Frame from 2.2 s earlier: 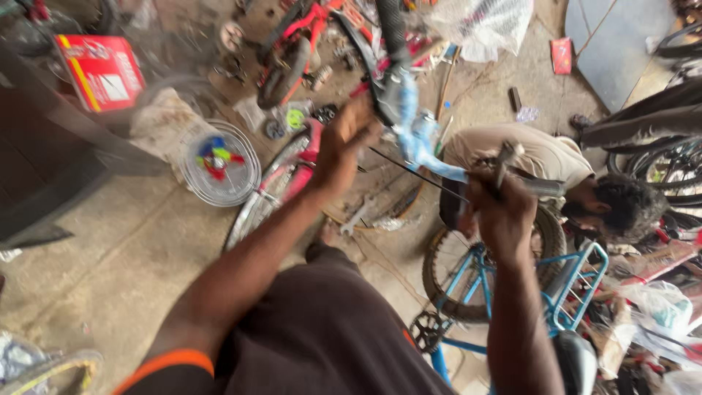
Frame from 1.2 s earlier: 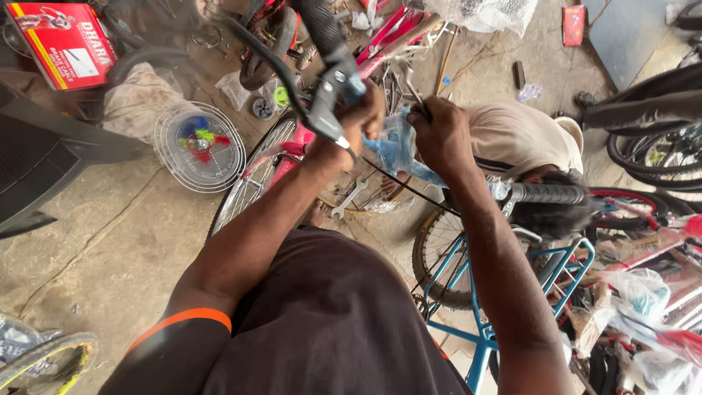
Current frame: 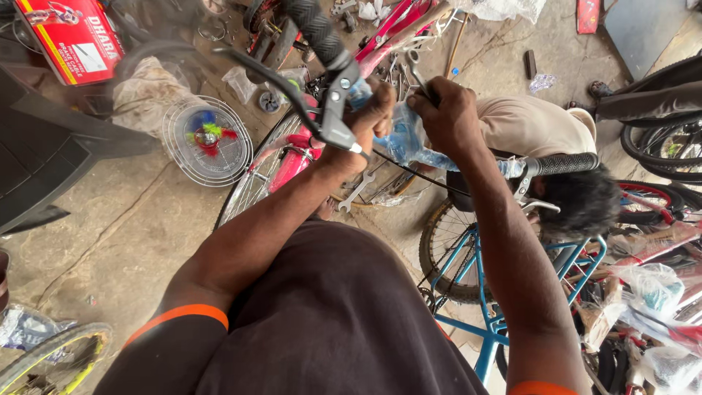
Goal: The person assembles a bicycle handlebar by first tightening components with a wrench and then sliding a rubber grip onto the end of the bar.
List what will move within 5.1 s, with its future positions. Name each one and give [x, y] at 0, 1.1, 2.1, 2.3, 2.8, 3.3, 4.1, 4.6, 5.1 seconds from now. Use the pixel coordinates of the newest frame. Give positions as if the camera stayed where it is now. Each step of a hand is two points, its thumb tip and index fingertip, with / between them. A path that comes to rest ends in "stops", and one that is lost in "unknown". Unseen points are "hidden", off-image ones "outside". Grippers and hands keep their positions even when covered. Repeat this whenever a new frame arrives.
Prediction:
blue plastic-wrapped handlebar with black grips: [404, 140] [397, 119] [433, 151] [420, 150] [409, 142] [405, 141] [402, 130] [404, 139] [402, 123]
metal ring wrench: [421, 79] [399, 57] [423, 64] [432, 78] [416, 75] [409, 76] [410, 72] [419, 76] [410, 78]
left hand: [387, 95]/[381, 101] [362, 59]/[366, 71] [419, 151]/[406, 150] [432, 114]/[418, 114] [383, 110]/[376, 123] [376, 120]/[372, 133] [378, 84]/[372, 104] [380, 107]/[372, 118] [369, 68]/[368, 94]
right hand: [413, 97]/[426, 101] [396, 71]/[411, 81] [409, 81]/[420, 87] [422, 86]/[433, 93] [409, 96]/[418, 95] [408, 94]/[416, 97] [415, 90]/[419, 87] [412, 91]/[425, 93] [410, 90]/[425, 88]

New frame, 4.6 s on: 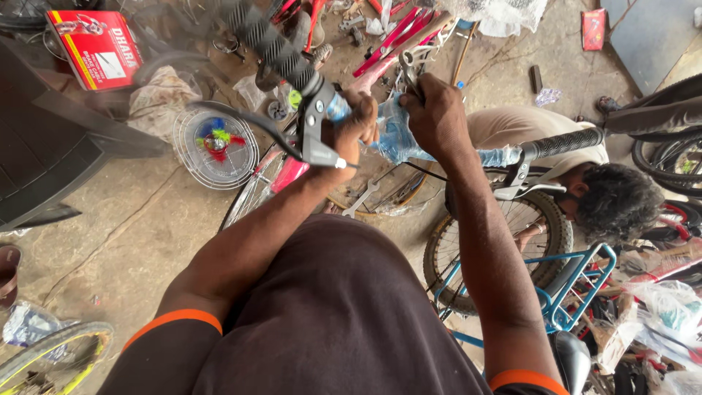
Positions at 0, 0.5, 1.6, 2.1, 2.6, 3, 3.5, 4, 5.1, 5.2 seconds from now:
blue plastic-wrapped handlebar with black grips: [395, 137] [393, 122] [395, 129] [395, 133] [387, 146] [387, 137] [388, 140] [390, 137] [401, 114] [400, 114]
metal ring wrench: [412, 79] [404, 81] [412, 92] [419, 94] [404, 141] [423, 99] [416, 105] [412, 103] [429, 72] [427, 72]
left hand: [371, 106]/[365, 117] [360, 69]/[360, 94] [361, 86]/[353, 104] [366, 93]/[362, 109] [369, 104]/[367, 115] [362, 97]/[356, 108] [363, 102]/[362, 116] [367, 104]/[367, 117] [379, 49]/[375, 74] [377, 50]/[374, 73]
right hand: [405, 93]/[418, 96] [404, 93]/[418, 90] [407, 92]/[412, 93] [407, 105]/[420, 98] [398, 140]/[402, 146] [413, 104]/[406, 109] [411, 103]/[412, 107] [410, 101]/[417, 105] [429, 76]/[419, 79] [426, 75]/[419, 81]

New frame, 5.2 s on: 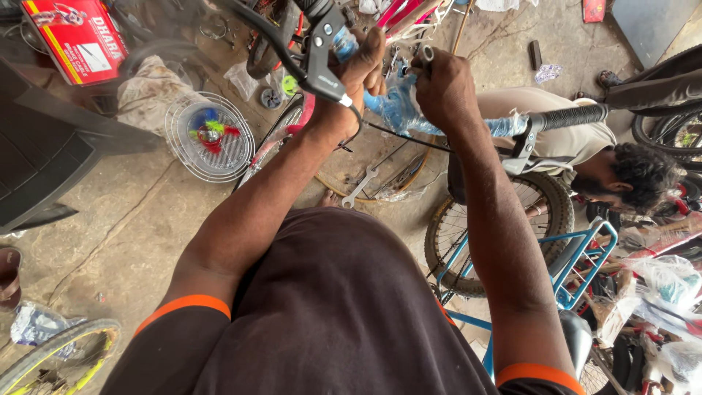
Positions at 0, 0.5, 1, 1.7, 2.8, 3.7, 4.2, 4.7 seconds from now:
blue plastic-wrapped handlebar with black grips: [400, 110] [399, 140] [430, 182] [446, 173] [415, 213] [385, 193] [360, 196] [362, 197]
metal ring wrench: [426, 61] [438, 239] hidden hidden hidden [404, 181] [396, 178] [406, 192]
left hand: [375, 43]/[371, 66] [381, 108]/[373, 117] [399, 183]/[396, 182] [438, 184]/[434, 203] [427, 235]/[417, 214] [397, 254]/[409, 239] [320, 109]/[321, 114] [319, 97]/[330, 101]
right hand: [425, 65]/[418, 71] [413, 233]/[397, 210] [392, 186]/[402, 176] [385, 152]/[393, 140] [403, 221]/[405, 214] [391, 173]/[386, 168] [384, 171]/[378, 169] [389, 180]/[380, 192]

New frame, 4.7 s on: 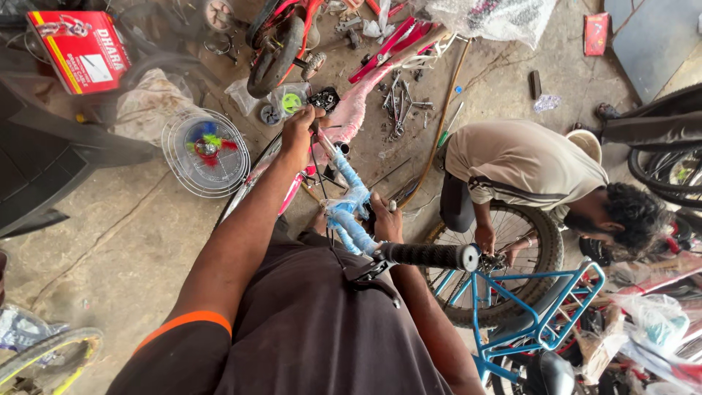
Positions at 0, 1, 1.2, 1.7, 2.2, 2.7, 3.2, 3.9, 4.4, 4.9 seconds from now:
blue plastic-wrapped handlebar with black grips: [347, 208] [343, 205] [345, 206] [329, 206] [333, 206] [331, 203] [329, 204] [327, 204] [328, 207] [335, 201]
metal ring wrench: [391, 206] [380, 209] [378, 208] [365, 213] [375, 209] [361, 207] hidden hidden hidden hidden
right hand: [375, 193]/[365, 205] [366, 200]/[367, 198] [366, 200]/[363, 200] [353, 203]/[348, 207] [362, 198]/[364, 197] [346, 208]/[347, 206] [352, 204]/[352, 208] [347, 204]/[348, 204] [353, 204]/[350, 202] [355, 210]/[359, 199]

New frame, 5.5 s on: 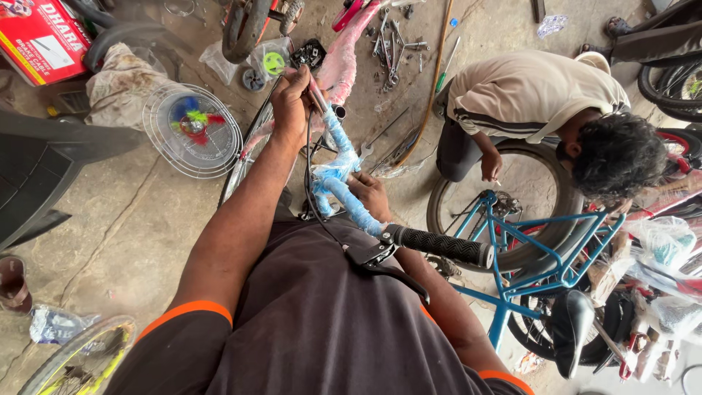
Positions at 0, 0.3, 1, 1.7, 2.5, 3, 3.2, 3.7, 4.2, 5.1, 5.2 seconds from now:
metal ring wrench: [360, 180] [362, 176] [369, 167] [356, 179] [365, 180] [365, 182] [370, 174] [359, 174] [363, 176] hidden hidden
left hand: [302, 68]/[306, 80] [302, 70]/[305, 80] [305, 69]/[309, 79] [308, 71]/[311, 79] [296, 65]/[310, 76] [296, 65]/[310, 76] [296, 66]/[310, 77] [295, 67]/[310, 77] [306, 73]/[317, 78] stops
right hand: [350, 178]/[345, 178] [363, 173]/[365, 165] [357, 170]/[368, 159] [343, 181]/[343, 179] [376, 161]/[357, 178] [372, 168]/[364, 170] [371, 165]/[364, 169] [379, 160]/[360, 172] [369, 164]/[357, 177] [323, 186]/[370, 147] [320, 184]/[370, 146]

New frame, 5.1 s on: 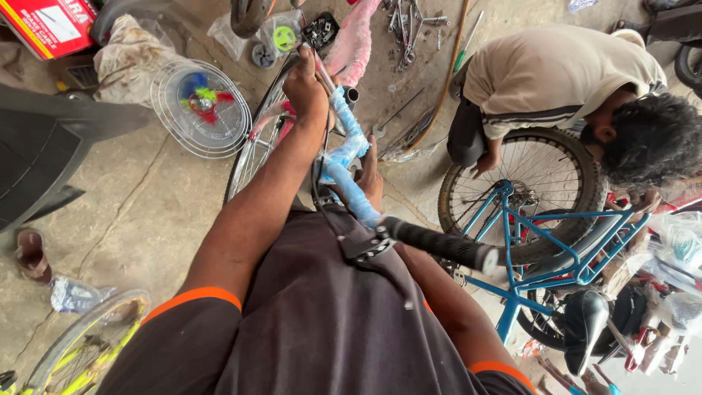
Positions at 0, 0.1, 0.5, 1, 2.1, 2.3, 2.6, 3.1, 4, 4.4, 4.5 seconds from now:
blue plastic-wrapped handlebar with black grips: [340, 162] [339, 160] [346, 156] [356, 146] [358, 107] [357, 88] [366, 67] [369, 98] [412, 140] [401, 149] [401, 150]
metal ring wrench: hidden hidden hidden hidden [428, 203] [445, 206] [493, 133] [477, 152] [502, 176] [509, 172] [511, 173]
left hand: [304, 49]/[321, 62] [305, 47]/[323, 59] [327, 40]/[335, 53] [380, 225]/[393, 167] [369, 75]/[370, 39] [325, 53]/[336, 14] [301, 15]/outside [308, 50]/[322, 10] [355, 198]/[432, 62] [328, 215]/[383, 56] [325, 221]/[373, 62]
right hand: [326, 177]/[376, 137] [323, 175]/[375, 137] [326, 167]/[355, 132] [382, 201]/[402, 171] [425, 195]/[424, 181] [433, 195]/[435, 179] [431, 114]/[437, 88] [430, 134]/[434, 146] [449, 185]/[447, 163] [456, 187]/[451, 168] [455, 189]/[453, 170]

